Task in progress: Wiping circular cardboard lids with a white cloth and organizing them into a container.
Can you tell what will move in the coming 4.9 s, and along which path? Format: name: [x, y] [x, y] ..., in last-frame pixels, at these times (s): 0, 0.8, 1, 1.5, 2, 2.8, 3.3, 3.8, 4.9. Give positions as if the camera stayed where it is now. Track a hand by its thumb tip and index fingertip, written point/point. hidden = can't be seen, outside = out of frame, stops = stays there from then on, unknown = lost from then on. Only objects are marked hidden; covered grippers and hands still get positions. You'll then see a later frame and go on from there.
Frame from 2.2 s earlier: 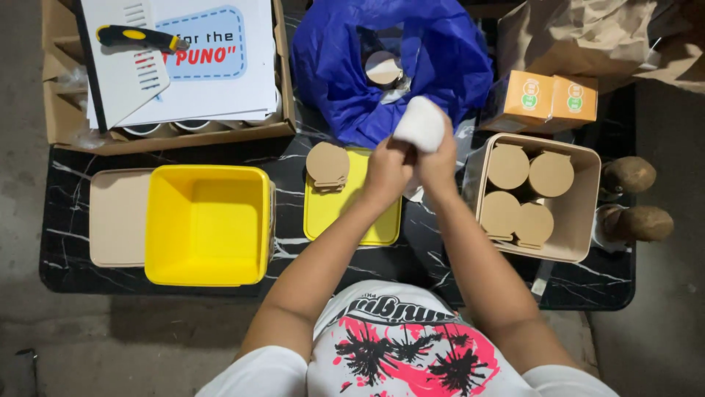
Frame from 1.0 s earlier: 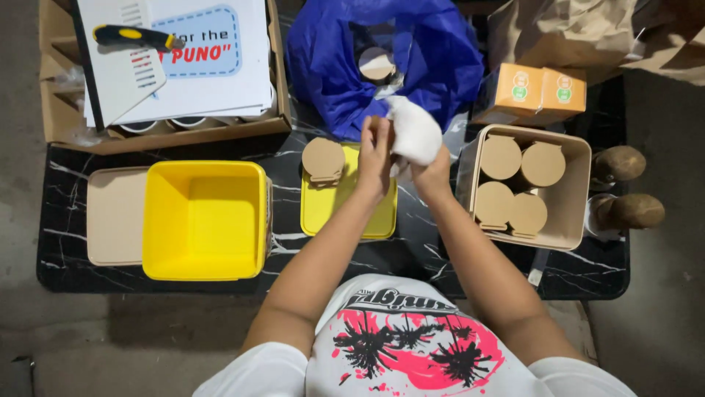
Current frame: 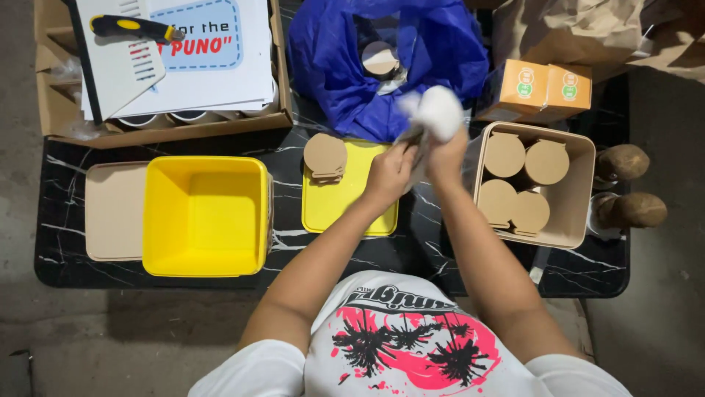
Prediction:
white cloth: [435, 116] [443, 145] [447, 138] [416, 139] [434, 161] stops
round cardboard lid: [408, 137] [330, 135] [332, 149] hidden hidden hidden hidden hidden hidden
stack of cardboard lids: [325, 157] [325, 157] [325, 157] [329, 151] [312, 135] [345, 151] [365, 156] [372, 157] [519, 192]
left hand: [413, 151]/[412, 144] [319, 116]/[327, 111] [333, 133]/[337, 130] [356, 166]/[335, 127] [334, 145]/[303, 113] [350, 151]/[314, 131] [347, 148]/[345, 143] [355, 150]/[357, 141] [501, 188]/[498, 159]
right hand: [432, 126]/[432, 110] [443, 125]/[447, 117] [443, 124]/[450, 111] [407, 159]/[429, 129] [348, 173]/[355, 152] [360, 169]/[352, 140] [372, 171]/[377, 139] [381, 169]/[387, 138] [531, 195]/[538, 170]

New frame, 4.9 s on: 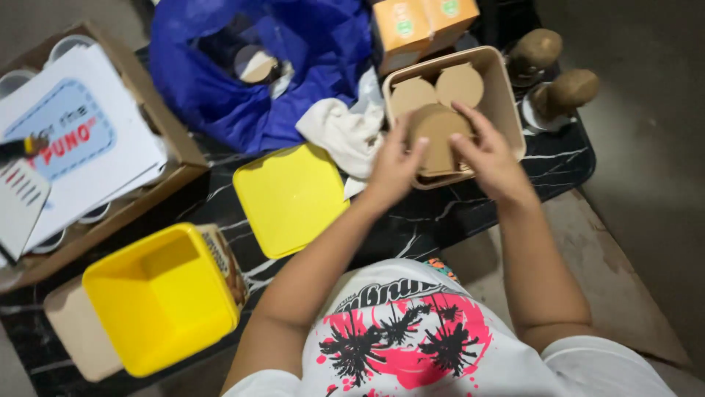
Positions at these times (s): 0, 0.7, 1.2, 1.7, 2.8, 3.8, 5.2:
stack of cardboard lids: [438, 140] [502, 152] [504, 152] [503, 146] stops
blue bag: [261, 68] [261, 68] [261, 68] [261, 68] [276, 52] [301, 37] [306, 47]
translucent plastic bag: hidden hidden hidden hidden [303, 48] [291, 51] [294, 61]
left hand: [425, 140]/[415, 112] [489, 169]/[495, 142] [488, 165]/[496, 140] [436, 140]/[424, 121] [243, 86]/[233, 58] [326, 46]/[325, 22] [265, 68]/[263, 76]
right hand: [455, 137]/[457, 106] [510, 151]/[516, 130] [512, 122]/[505, 128] [591, 99]/[585, 102] [314, 20]/outside [364, 60]/[353, 59] outside/[345, 2]

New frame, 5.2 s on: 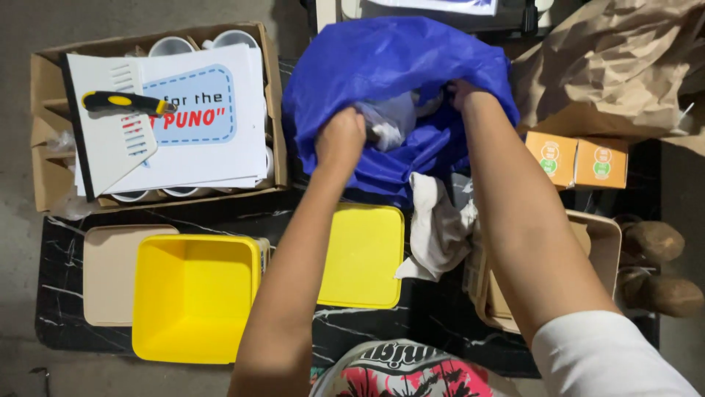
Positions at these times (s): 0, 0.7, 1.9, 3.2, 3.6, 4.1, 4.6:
white cloth: [435, 228] [435, 228] [435, 228] [435, 228] [433, 210] [459, 243] [452, 233]
translucent plastic bag: [388, 117] [380, 113] [360, 108] stops
stack of cardboard lids: hidden hidden [375, 145] [382, 170] [378, 172] [379, 178] [375, 181]
left hand: [360, 116]/[354, 120] [387, 152]/[388, 145] [374, 149]/[359, 138] [370, 171]/[353, 150] [356, 170]/[354, 166] [365, 162]/[352, 141] [384, 182]/[378, 176]
right hand: [449, 64]/[448, 65] [443, 77]/[437, 77] [417, 90]/[423, 77] [421, 154]/[440, 149] [416, 234]/[427, 223] [509, 227]/[500, 220] [494, 228]/[474, 213]

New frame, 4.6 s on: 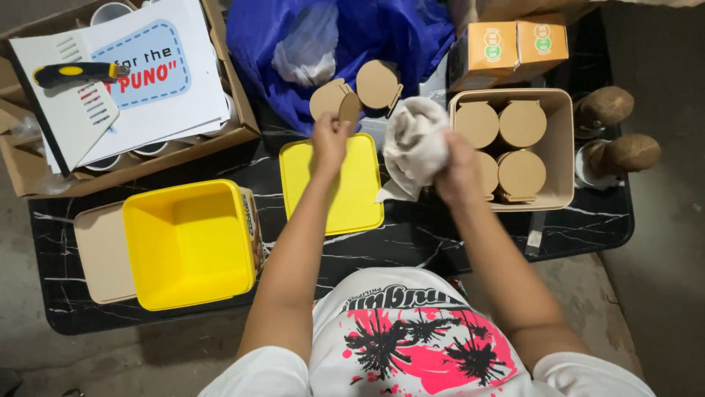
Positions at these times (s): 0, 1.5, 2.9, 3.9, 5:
white cloth: [414, 143] [403, 138] [421, 125] [396, 149] [393, 155]
round cardboard lid: [349, 110] [404, 140] [400, 127] [407, 114] hidden
left hand: [348, 122]/[341, 119] [398, 159]/[396, 153] [396, 153]/[371, 127] [370, 158]/[381, 155] [368, 128]/[388, 126]
right hand: [452, 128]/[432, 122] [423, 112]/[411, 117] [420, 115]/[434, 100] [428, 119]/[423, 97] [421, 118]/[411, 118]

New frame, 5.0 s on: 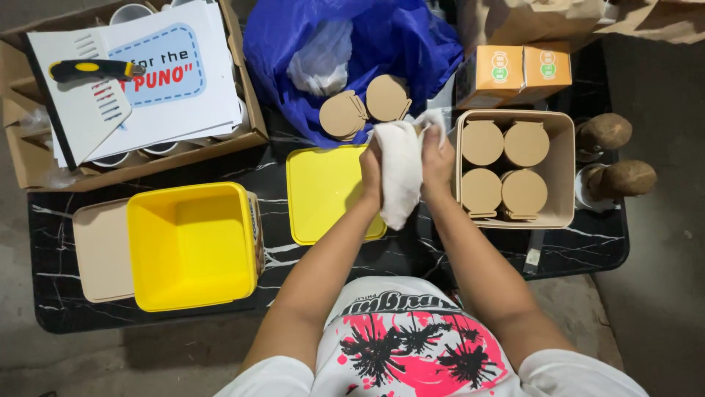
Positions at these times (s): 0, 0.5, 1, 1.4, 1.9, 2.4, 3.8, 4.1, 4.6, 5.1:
white cloth: [401, 163] [397, 169] [395, 167] [394, 164] [430, 183] [415, 173] [437, 154] [403, 157] [406, 149] [422, 162]
round cardboard lid: hidden hidden [408, 139] [417, 140] [429, 141] [399, 149] [313, 169] stops
round cardboard lid: hidden hidden hidden hidden hidden hidden [350, 109] [393, 118] [403, 160] [415, 138]
left hand: [377, 136]/[396, 135] [387, 138]/[393, 137] [399, 139]/[400, 137] [397, 146]/[397, 139] [402, 182]/[401, 167] [395, 153]/[394, 153] [346, 123]/[330, 102] [387, 134]/[387, 131] [412, 163]/[409, 154] [407, 154]/[410, 147]
right hand: [430, 129]/[419, 129] [423, 130]/[419, 129] [428, 132]/[423, 131] [407, 138]/[415, 128] [465, 114]/[449, 115] [422, 129]/[420, 131] [490, 110]/[470, 107] [424, 142]/[423, 136] [428, 125]/[426, 126] [435, 130]/[440, 120]

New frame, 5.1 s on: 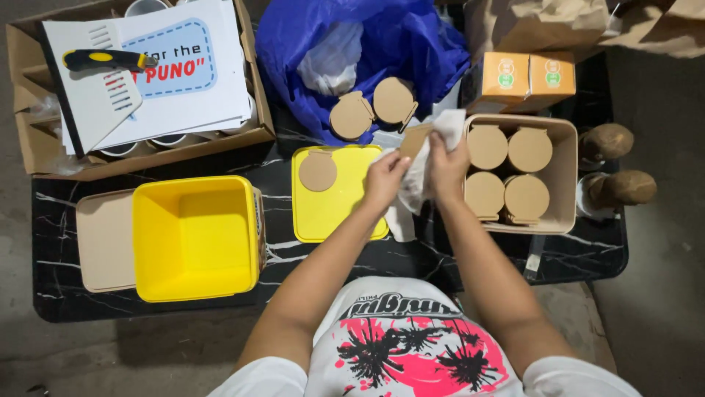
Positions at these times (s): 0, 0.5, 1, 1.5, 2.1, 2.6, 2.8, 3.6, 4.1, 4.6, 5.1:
white cloth: [421, 165] [416, 147] [409, 169] [417, 170] [434, 156] [424, 158] [410, 144] [414, 149] [426, 151] [422, 149] [416, 149]
round cardboard lid: [414, 142] [407, 157] [387, 148] [312, 170] stops
round cardboard lid: hidden hidden hidden hidden [354, 114] [366, 128] [371, 130] [394, 145] [409, 154] [407, 164] [405, 169]
left hand: [406, 157]/[409, 151] [403, 151]/[416, 155] [383, 135]/[385, 139] [320, 147]/[319, 145] [362, 135]/[333, 104] [364, 136]/[356, 122] [393, 161]/[394, 148] [405, 170]/[406, 172] [400, 163]/[404, 167] [408, 170]/[412, 161] [406, 174]/[404, 168]
right hand: [434, 134]/[440, 125] [418, 148]/[426, 130] [401, 151]/[407, 144] [424, 134]/[428, 133] [465, 139]/[454, 132] [453, 141]/[436, 135] [409, 143]/[411, 129] [415, 151]/[424, 136] [432, 131]/[428, 129] [425, 135]/[421, 132] [407, 145]/[410, 138]

